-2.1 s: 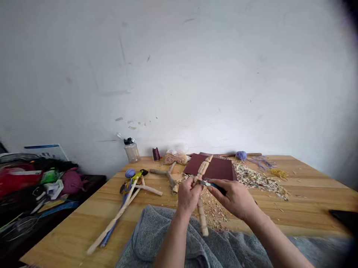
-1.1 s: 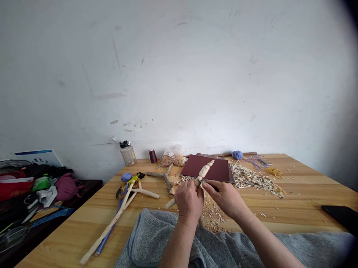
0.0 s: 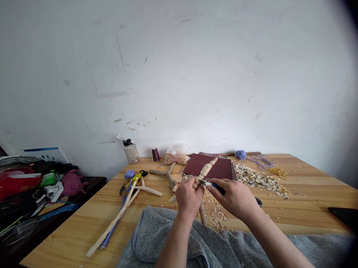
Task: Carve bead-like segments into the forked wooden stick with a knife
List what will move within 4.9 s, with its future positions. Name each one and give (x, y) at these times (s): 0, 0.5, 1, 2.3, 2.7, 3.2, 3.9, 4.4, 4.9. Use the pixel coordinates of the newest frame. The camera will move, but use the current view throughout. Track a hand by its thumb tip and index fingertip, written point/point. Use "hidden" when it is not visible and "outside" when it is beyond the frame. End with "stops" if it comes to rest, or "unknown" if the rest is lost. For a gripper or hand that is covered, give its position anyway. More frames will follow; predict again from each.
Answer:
blue and black utility knife: (226, 192) (225, 192) (219, 191) (225, 191) stops
left hand: (199, 185)/(200, 188) (201, 185)/(199, 184) (203, 182)/(201, 184) (201, 185)/(201, 190) (202, 186)/(200, 193) (204, 184)/(203, 190) (194, 178)/(202, 184) (197, 182)/(205, 187) (200, 183)/(203, 191)
right hand: (210, 187)/(210, 184) (208, 185)/(211, 186) (209, 179)/(208, 191) (211, 187)/(211, 185) (211, 187)/(215, 190) (211, 183)/(216, 190) (216, 179)/(218, 191) (211, 186)/(211, 188) (211, 186)/(211, 186)

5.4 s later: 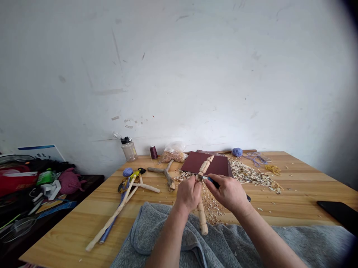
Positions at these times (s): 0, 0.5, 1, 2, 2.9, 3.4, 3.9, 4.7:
left hand: (199, 181)/(200, 187) (199, 178)/(201, 183) (197, 180)/(201, 184) (204, 180)/(203, 186) (195, 184)/(198, 185) (196, 188)/(200, 188) (199, 191)/(198, 189) (204, 186)/(203, 188)
right hand: (207, 180)/(208, 179) (213, 174)/(210, 182) (209, 183)/(209, 178) (208, 178)/(207, 184) (210, 184)/(207, 179) (211, 186)/(205, 183) (210, 185)/(206, 182) (208, 178)/(203, 184)

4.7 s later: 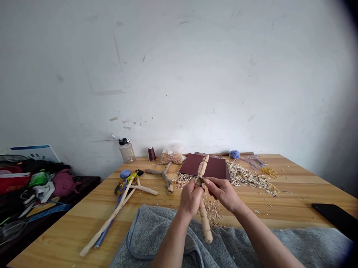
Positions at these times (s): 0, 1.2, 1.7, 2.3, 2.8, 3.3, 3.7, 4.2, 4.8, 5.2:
carved forked wooden stick: (199, 183) (195, 185) (197, 183) (196, 183) (186, 182) (194, 183) (202, 189) (202, 192) (203, 186) (195, 180)
blue and black utility knife: (218, 188) (219, 190) (219, 189) (224, 186) (225, 186) (221, 187) (218, 190) (218, 191) (219, 189) (222, 185)
left hand: (202, 189)/(201, 191) (196, 195)/(196, 193) (201, 192)/(199, 191) (200, 189)/(200, 189) (185, 175)/(192, 179) (193, 177)/(195, 181) (201, 179)/(203, 185) (203, 180)/(202, 187) (208, 188)/(209, 191) (198, 182)/(200, 180)
right hand: (206, 180)/(202, 187) (209, 188)/(204, 183) (206, 185)/(204, 182) (211, 178)/(212, 179) (210, 180)/(216, 188) (208, 182)/(208, 179) (206, 183)/(209, 190) (208, 185)/(212, 191) (208, 181)/(212, 186) (213, 181)/(214, 180)

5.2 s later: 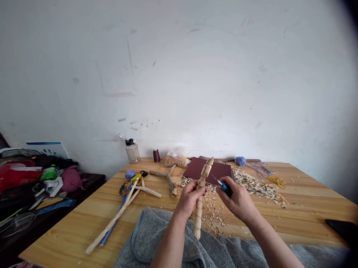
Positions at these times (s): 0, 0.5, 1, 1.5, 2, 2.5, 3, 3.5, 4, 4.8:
carved forked wooden stick: (201, 185) (202, 189) (201, 190) (201, 191) (206, 191) (200, 189) stops
blue and black utility knife: (229, 192) (228, 193) (229, 194) (228, 196) (230, 198) stops
left hand: (204, 188)/(206, 185) (207, 192)/(209, 192) (208, 193)/(208, 194) (208, 194)/(206, 199) (212, 193)/(209, 199) (205, 192)/(202, 196) stops
right hand: (220, 188)/(219, 186) (225, 193)/(214, 186) (225, 194)/(215, 187) (224, 193)/(215, 190) (222, 195)/(216, 192) (219, 195)/(218, 195) (220, 195)/(222, 197) (222, 197)/(221, 198) (213, 194)/(216, 202) (220, 196)/(220, 197)

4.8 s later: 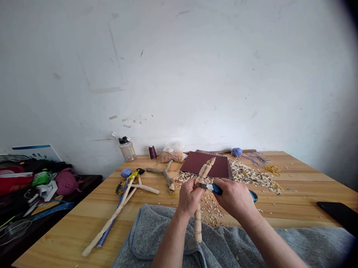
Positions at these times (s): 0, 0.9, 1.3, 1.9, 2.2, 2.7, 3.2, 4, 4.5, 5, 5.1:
right hand: (217, 188)/(216, 189) (214, 189)/(214, 192) (213, 181)/(218, 190) (218, 189)/(214, 185) (219, 188)/(215, 186) (219, 188)/(217, 187) stops

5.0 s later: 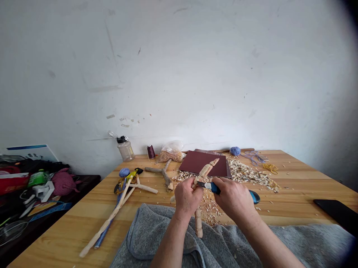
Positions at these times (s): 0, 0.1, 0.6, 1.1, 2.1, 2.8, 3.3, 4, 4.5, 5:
right hand: (219, 189)/(217, 190) (220, 189)/(217, 189) (219, 189)/(217, 190) (220, 189)/(218, 190) (220, 190)/(218, 191) (214, 187)/(213, 192) (218, 190)/(217, 192) (211, 184)/(213, 192) (219, 189)/(217, 190) (215, 189)/(214, 192)

